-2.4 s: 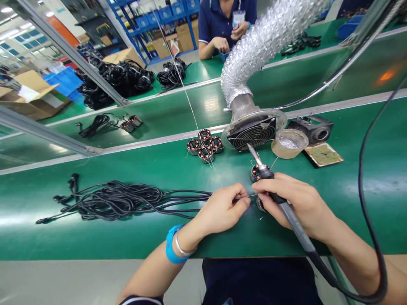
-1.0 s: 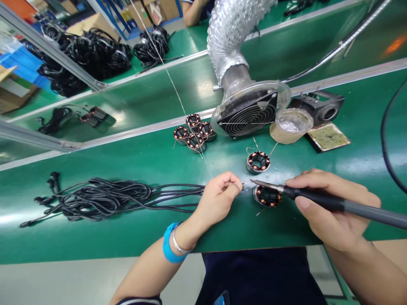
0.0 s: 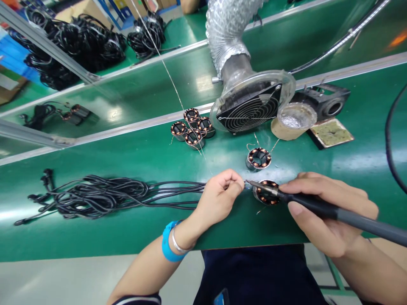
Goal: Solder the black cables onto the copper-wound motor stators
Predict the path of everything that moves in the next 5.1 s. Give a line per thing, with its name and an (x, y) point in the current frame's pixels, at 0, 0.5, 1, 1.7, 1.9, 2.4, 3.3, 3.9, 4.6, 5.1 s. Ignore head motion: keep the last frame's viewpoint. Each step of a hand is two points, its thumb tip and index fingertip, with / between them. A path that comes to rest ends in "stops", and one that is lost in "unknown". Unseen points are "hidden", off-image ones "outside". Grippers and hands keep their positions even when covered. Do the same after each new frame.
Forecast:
soldering iron: (331, 211) (337, 214) (312, 207) (287, 199) (284, 202) (357, 228) (348, 228) (361, 233) (298, 208) (292, 219)
left hand: (241, 184)/(241, 189) (242, 183)/(241, 190) (244, 184)/(242, 191) (249, 187)/(242, 194) (247, 186)/(241, 193) (246, 186)/(244, 194) (248, 185)/(244, 195) (248, 185)/(244, 194) (249, 188)/(244, 198) (250, 192)/(244, 201)
right hand: (290, 198)/(282, 191) (300, 201)/(291, 194) unknown

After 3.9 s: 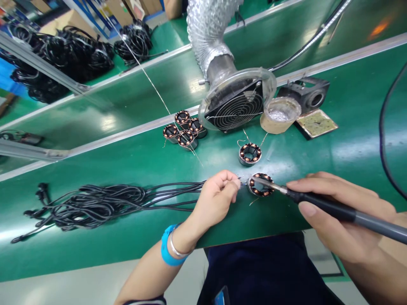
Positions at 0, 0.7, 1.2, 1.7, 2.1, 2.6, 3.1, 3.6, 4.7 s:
soldering iron: (340, 212) (286, 196) (282, 207) (288, 204) (284, 203) (367, 222) (349, 214) (346, 238) (358, 243)
left hand: (241, 180)/(238, 189) (242, 182)/(237, 193) (243, 186)/(238, 196) (247, 184)/(239, 196) (243, 182)/(240, 194) (244, 187)/(241, 198) stops
right hand: (301, 199)/(291, 186) (256, 183)/(249, 182) (258, 193)/(245, 191) (257, 201)/(254, 189) (257, 187)/(254, 186) (317, 208)/(304, 190) (305, 201)/(297, 194) (302, 218)/(288, 209) (312, 224)/(299, 209)

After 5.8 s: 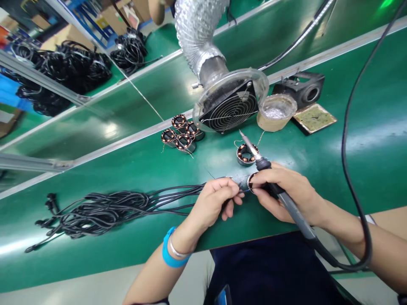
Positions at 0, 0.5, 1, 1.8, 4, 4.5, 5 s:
soldering iron: (282, 195) (280, 197) (270, 187) (281, 195) hidden hidden (282, 176)
copper-wound motor stator: (259, 182) (258, 183) (256, 181) (266, 193) (272, 223) stops
copper-wound motor stator: (247, 154) (247, 154) (247, 154) (247, 154) hidden hidden (263, 175)
black power cable: (177, 213) (176, 211) (174, 211) (166, 211) (197, 231) (179, 229) (197, 231)
black power cable: hidden hidden hidden (184, 197) (184, 197) (184, 197) (148, 199)
left hand: (240, 186)/(241, 196) (251, 190)/(245, 198) (240, 186)/(241, 195) (221, 180)/(232, 178) (159, 200)/(169, 190) (27, 266)/(49, 247) (215, 184)/(215, 180)
right hand: (257, 187)/(253, 185) (255, 190)/(249, 186) (250, 186)/(240, 179) (258, 196)/(255, 181) unknown

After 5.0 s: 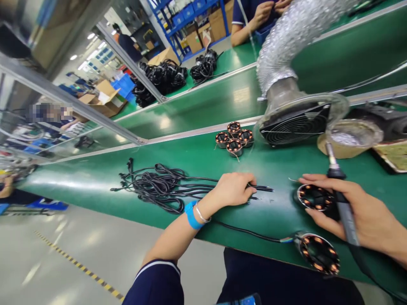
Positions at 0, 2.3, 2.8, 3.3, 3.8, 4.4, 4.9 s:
soldering iron: (343, 205) hidden (345, 197) (362, 197) (322, 193) outside (402, 203)
copper-wound motor stator: (315, 197) hidden (304, 193) (315, 193) (309, 194) (313, 193) (313, 193)
black power cable: (203, 180) hidden (217, 182) (225, 176) (228, 175) stops

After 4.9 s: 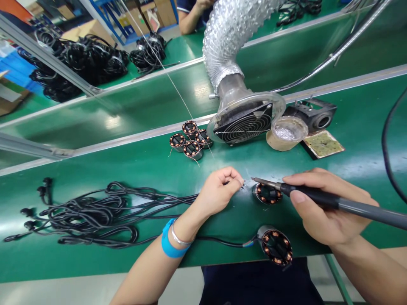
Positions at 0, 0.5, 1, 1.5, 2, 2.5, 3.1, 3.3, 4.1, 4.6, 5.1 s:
soldering iron: (332, 201) (327, 201) (321, 209) (318, 228) (329, 223) (331, 220) (332, 216) (302, 202) (288, 197) (292, 218) (293, 207)
left hand: (244, 180)/(241, 186) (244, 180)/(241, 185) (245, 180)/(242, 186) (246, 181)/(242, 187) (245, 181)/(242, 187) (245, 181)/(242, 187) (245, 185)/(242, 190) (249, 190)/(244, 195) (251, 194)/(242, 204) (251, 191)/(243, 204) (245, 188)/(241, 201)
right hand: (291, 188)/(286, 184) (289, 188)/(283, 184) (283, 198)/(276, 188) (281, 206)/(277, 197) (290, 206)/(284, 197) (293, 202)/(285, 194) (292, 198)/(286, 182) (271, 187)/(265, 176) (260, 188)/(251, 181) (266, 197)/(252, 195) (266, 194)/(257, 187)

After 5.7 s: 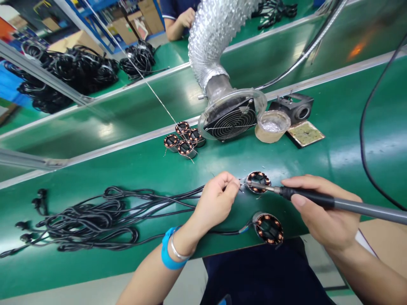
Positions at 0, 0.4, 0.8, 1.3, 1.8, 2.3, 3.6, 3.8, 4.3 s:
soldering iron: (331, 202) (323, 211) (330, 229) (333, 225) (275, 202) (275, 210) (330, 210) (337, 205) (330, 212)
right hand: (290, 191)/(285, 183) (283, 199)/(278, 191) (290, 210)/(282, 198) (293, 211)/(287, 196) (250, 188)/(242, 185) (253, 197)/(243, 191) (290, 198)/(282, 179) (299, 194)/(293, 185) (292, 201)/(285, 192)

